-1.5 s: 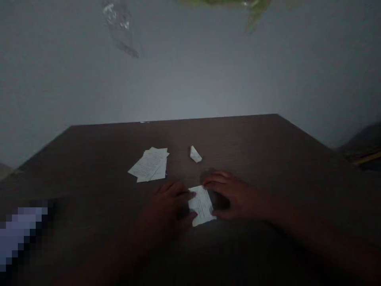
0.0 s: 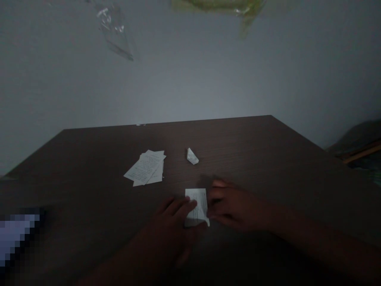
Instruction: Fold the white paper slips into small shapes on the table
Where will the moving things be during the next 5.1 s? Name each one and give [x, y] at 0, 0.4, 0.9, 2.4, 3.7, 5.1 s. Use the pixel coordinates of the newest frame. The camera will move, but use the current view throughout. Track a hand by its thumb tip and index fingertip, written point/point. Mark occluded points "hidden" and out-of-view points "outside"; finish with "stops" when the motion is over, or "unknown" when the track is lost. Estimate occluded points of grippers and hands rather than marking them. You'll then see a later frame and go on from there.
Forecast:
left hand: [188, 243]/[206, 226] [192, 247]/[210, 224] [195, 250]/[210, 225] [195, 252]/[210, 226] [195, 251]/[208, 223] [184, 243]/[202, 216]

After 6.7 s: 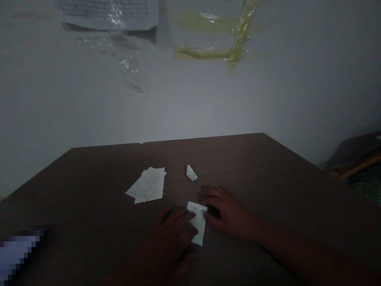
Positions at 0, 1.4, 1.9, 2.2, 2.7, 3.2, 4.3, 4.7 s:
left hand: [184, 249]/[196, 237] [182, 245]/[198, 232] [179, 243]/[196, 228] [177, 238]/[194, 230] [174, 236]/[195, 228] [175, 237]/[193, 231] stops
right hand: [204, 215]/[201, 213] [207, 221]/[206, 222] [207, 228]/[200, 233] [206, 233]/[199, 235] [207, 238]/[194, 235] [207, 238]/[194, 236] [206, 238]/[194, 234] [206, 236]/[195, 232]

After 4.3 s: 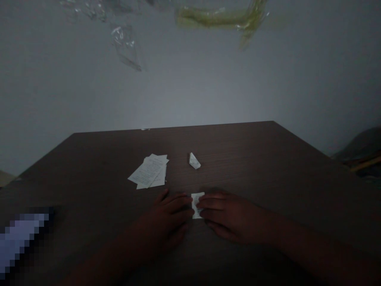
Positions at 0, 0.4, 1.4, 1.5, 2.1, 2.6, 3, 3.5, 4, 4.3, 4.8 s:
left hand: [179, 223]/[195, 217] [179, 222]/[195, 219] [176, 228]/[191, 226] [178, 228]/[190, 229] [180, 227]/[200, 216] [183, 228]/[199, 215] [189, 233]/[202, 215] [196, 224]/[201, 216] [203, 223]/[200, 220] [202, 223]/[199, 219] [192, 222]/[191, 219]
right hand: [207, 223]/[195, 219] [207, 222]/[197, 217] [207, 223]/[197, 221] [207, 224]/[197, 221] [208, 203]/[199, 205] [200, 196]/[200, 198] [205, 209]/[200, 200] [205, 205]/[199, 200] [205, 197]/[201, 201] [204, 193]/[201, 197] [203, 196]/[199, 198]

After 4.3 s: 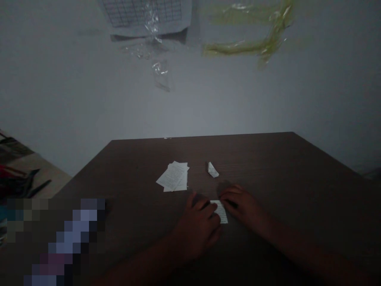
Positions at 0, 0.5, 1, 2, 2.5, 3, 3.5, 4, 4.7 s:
white lined paper slip: [218, 211] [212, 211] [211, 214] [213, 210] [214, 209] [216, 208] [218, 219] [217, 216] [215, 210]
left hand: [219, 227]/[216, 224] [209, 225]/[209, 223] [198, 223]/[215, 211] [199, 220]/[213, 218] [207, 228]/[214, 231] [194, 211]/[201, 213] [204, 223]/[213, 227] [204, 219]/[214, 223] [200, 214]/[207, 220]
right hand: [220, 199]/[217, 203] [220, 202]/[216, 203] [216, 223]/[211, 213] [215, 216]/[214, 218] [217, 228]/[218, 235] [224, 213]/[222, 217] [221, 225]/[218, 230] [221, 221]/[219, 225] [225, 217]/[221, 219]

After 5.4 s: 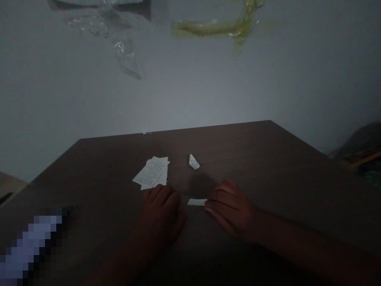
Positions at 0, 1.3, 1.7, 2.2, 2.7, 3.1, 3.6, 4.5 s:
white lined paper slip: [198, 202] hidden [196, 214] [200, 210] [202, 218] [198, 210] [200, 219] [200, 218]
left hand: [175, 206]/[180, 212] [187, 229]/[199, 225] [180, 223]/[190, 222] [187, 210]/[192, 223] [194, 222]/[199, 236] [187, 212]/[189, 227] [193, 223]/[199, 237] [193, 222]/[197, 238]
right hand: [206, 207]/[202, 210] [200, 220]/[199, 226] [205, 217]/[200, 219] [206, 212]/[202, 216] [211, 228]/[210, 233] [220, 215]/[218, 218] [210, 230]/[209, 235] [210, 230]/[210, 235]

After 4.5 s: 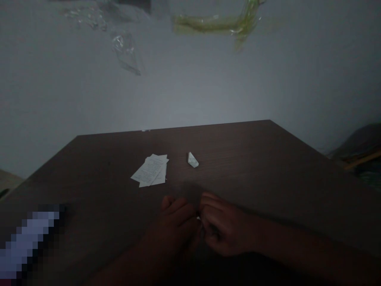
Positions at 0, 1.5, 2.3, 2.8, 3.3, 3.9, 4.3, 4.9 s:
white lined paper slip: [198, 218] [195, 210] [192, 209] [191, 208] [195, 207] [196, 203] stops
left hand: [191, 222]/[195, 238] [180, 212]/[187, 216] [188, 220]/[194, 208] [184, 215]/[192, 209] [185, 215]/[198, 196] [183, 214]/[193, 212] [185, 228]/[195, 221] [177, 213]/[187, 209]
right hand: [208, 230]/[207, 235] [206, 209]/[199, 202] [203, 217]/[196, 213] [204, 217]/[204, 219] [198, 218]/[198, 218] [202, 212]/[203, 216] [204, 206]/[203, 208] [204, 208]/[200, 209]

